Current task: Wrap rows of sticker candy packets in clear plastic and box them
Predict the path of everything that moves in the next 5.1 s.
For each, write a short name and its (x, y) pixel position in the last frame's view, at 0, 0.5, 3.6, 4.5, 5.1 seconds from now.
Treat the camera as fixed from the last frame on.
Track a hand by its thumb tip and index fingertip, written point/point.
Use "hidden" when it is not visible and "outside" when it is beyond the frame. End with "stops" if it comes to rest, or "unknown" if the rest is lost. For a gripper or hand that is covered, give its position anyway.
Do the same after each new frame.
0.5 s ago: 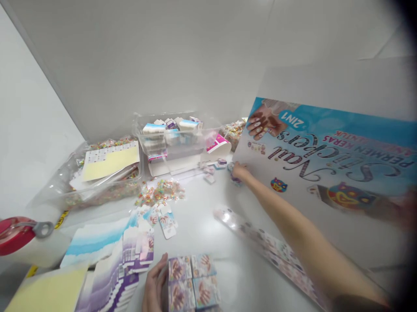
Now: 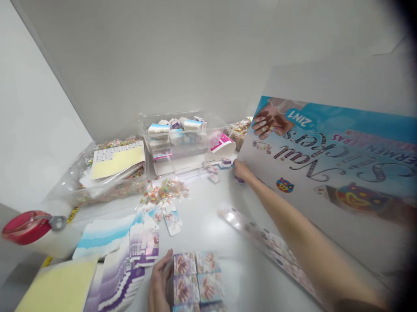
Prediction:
clear plastic bag of candy packets: (197, 284) outside (199, 297) outside (208, 287)
small sticker candy packet: (243, 205) (256, 287) hidden hidden hidden
small purple-edged candy packet: (214, 179) (214, 179) hidden outside outside
left hand: (156, 267)/(169, 259) (158, 273)/(170, 260) (160, 269)/(173, 261) outside outside

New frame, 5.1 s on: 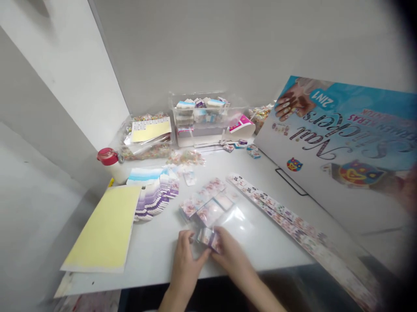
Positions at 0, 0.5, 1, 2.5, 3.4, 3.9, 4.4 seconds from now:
clear plastic bag of candy packets: (211, 208) (211, 207) (210, 208) (207, 211) (201, 212) stops
small purple-edged candy packet: (208, 237) (208, 240) (200, 239) (192, 223) hidden hidden hidden
bunch of loose candy packets: (243, 147) (243, 147) (243, 147) (243, 147) (243, 147) (245, 155) (242, 158)
white paper sheet: (210, 149) (210, 149) (210, 149) (210, 149) (214, 146) (218, 149) (216, 150)
left hand: (203, 248)/(196, 235) (194, 240)/(197, 246) (189, 241)/(193, 250) (186, 246)/(189, 255) (218, 216)/(216, 196) (215, 215)/(216, 198) (210, 208)/(215, 198)
right hand: (213, 251)/(209, 234) (210, 253)/(206, 227) (204, 251)/(200, 231) (207, 250)/(191, 244) (224, 144)/(223, 138) (237, 146)/(239, 142) (241, 142)/(243, 136)

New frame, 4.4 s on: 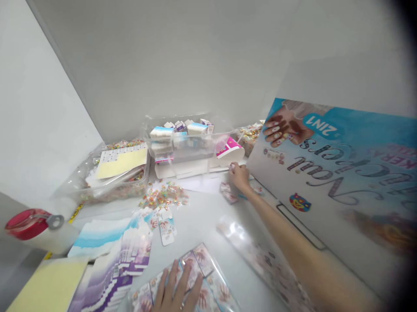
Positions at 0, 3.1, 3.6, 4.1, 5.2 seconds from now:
bunch of loose candy packets: (236, 190) (244, 206) (245, 191) (250, 210) (255, 232)
right hand: (232, 172)/(233, 165) (217, 201)/(219, 195) (227, 190)/(228, 181) (236, 218)/(223, 210) outside

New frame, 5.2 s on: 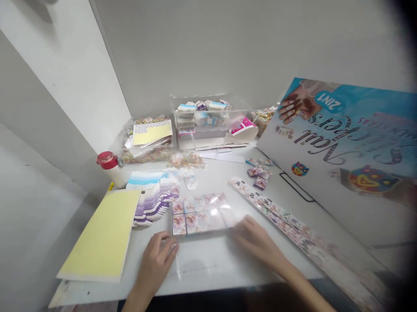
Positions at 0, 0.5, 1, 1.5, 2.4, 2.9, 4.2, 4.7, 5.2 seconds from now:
clear plastic bag of candy packets: (201, 217) (200, 217) (201, 216) (201, 217) (200, 219) (201, 219) (200, 220) (200, 220) (201, 226)
thin adhesive backing strip: hidden hidden hidden hidden hidden (169, 268) (252, 280) (245, 302) outside
left hand: (174, 248)/(176, 243) (195, 235)/(200, 212) (191, 236)/(197, 214) (194, 235)/(198, 214) (174, 259)/(171, 269) (171, 258)/(168, 267) (169, 256)/(166, 266) (168, 256)/(166, 266) outside
right hand: (238, 234)/(239, 236) (215, 229)/(205, 208) (222, 230)/(208, 216) (214, 230)/(207, 215) (172, 273)/(170, 271) (170, 273)/(165, 274) (265, 279)/(260, 287) unknown

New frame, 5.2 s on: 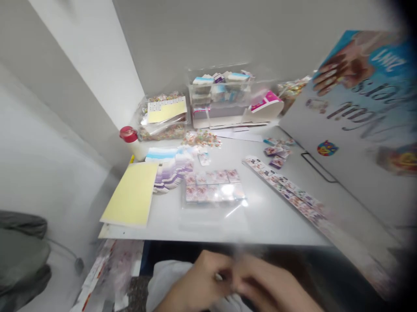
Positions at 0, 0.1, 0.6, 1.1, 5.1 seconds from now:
thin adhesive backing strip: (236, 264) (214, 273) (106, 251) (106, 248) hidden
left hand: (251, 300)/(252, 275) (208, 280)/(211, 277) (111, 250)/(113, 253) (115, 238)/(115, 237) (83, 234)/(82, 229)

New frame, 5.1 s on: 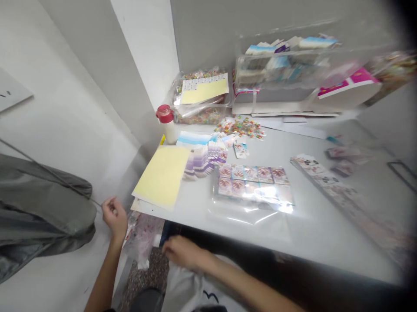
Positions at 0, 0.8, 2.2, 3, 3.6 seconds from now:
left hand: (119, 202)/(118, 197) (214, 198)/(221, 197) (210, 191)/(211, 191) (213, 181)/(213, 190) (216, 181)/(213, 190)
right hand: (171, 257)/(164, 258) (295, 208)/(286, 209) (306, 214)/(301, 213) (305, 196)/(293, 201) (297, 195)/(296, 197)

